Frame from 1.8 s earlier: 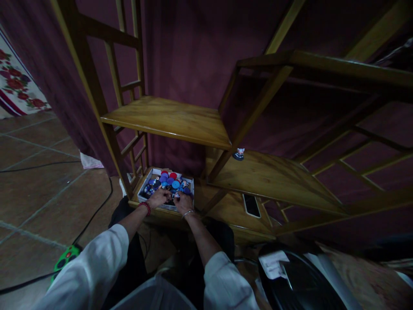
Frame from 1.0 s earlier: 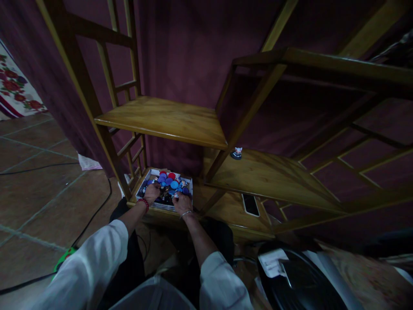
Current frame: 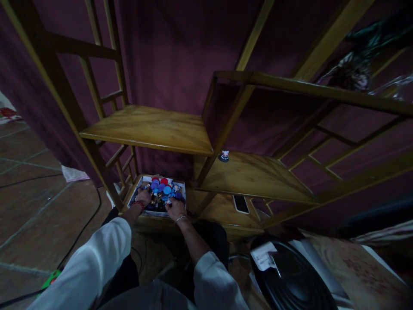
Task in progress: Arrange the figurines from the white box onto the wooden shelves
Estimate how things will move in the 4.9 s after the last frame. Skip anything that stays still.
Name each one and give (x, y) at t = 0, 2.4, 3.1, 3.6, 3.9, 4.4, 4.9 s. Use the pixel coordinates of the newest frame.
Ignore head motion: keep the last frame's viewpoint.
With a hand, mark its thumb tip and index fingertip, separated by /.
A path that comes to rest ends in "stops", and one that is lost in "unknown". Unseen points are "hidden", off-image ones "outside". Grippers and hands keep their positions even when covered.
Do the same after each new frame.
left hand: (149, 195)/(149, 188) (154, 194)/(156, 192) (158, 196)/(161, 194) unknown

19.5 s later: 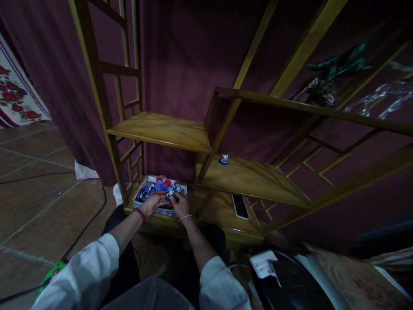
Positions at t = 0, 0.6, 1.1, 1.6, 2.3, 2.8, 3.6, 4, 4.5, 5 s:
small white cat figurine with dark round base: (170, 194) (170, 195) (171, 195) (172, 197) (180, 202) (192, 204) (210, 205) (223, 201) (238, 193) (246, 185)
left hand: (167, 197)/(168, 193) (167, 194)/(168, 194) (170, 196)/(168, 195) (171, 200)/(170, 196) (182, 211)/(182, 200) (192, 213)/(193, 205) (210, 214)/(209, 205) (223, 209)/(219, 201) (235, 199)/(231, 191) (236, 187)/(242, 186)
right hand: (172, 197)/(169, 196) (172, 198)/(170, 197) (173, 199)/(170, 197) (174, 200)/(172, 195) (183, 204)/(180, 199) (191, 210)/(189, 202) (208, 215)/(207, 202) (222, 212)/(220, 199) (236, 204)/(234, 192) (245, 195)/(243, 185)

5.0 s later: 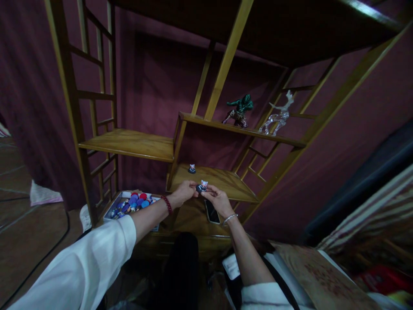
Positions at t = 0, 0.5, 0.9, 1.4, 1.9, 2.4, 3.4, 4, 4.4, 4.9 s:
small white cat figurine with dark round base: (203, 186) (208, 182) (209, 179) (209, 176) (209, 173) (207, 171) stops
left hand: (197, 189)/(201, 187) (200, 186)/(205, 182) (201, 186)/(207, 182) (204, 186)/(209, 181) (207, 183)/(209, 178) (207, 182)/(209, 176) stops
right hand: (202, 193)/(202, 186) (207, 188)/(207, 182) (208, 185)/(208, 179) (209, 180)/(208, 175) (208, 177)/(208, 173) (207, 175)/(206, 171) stops

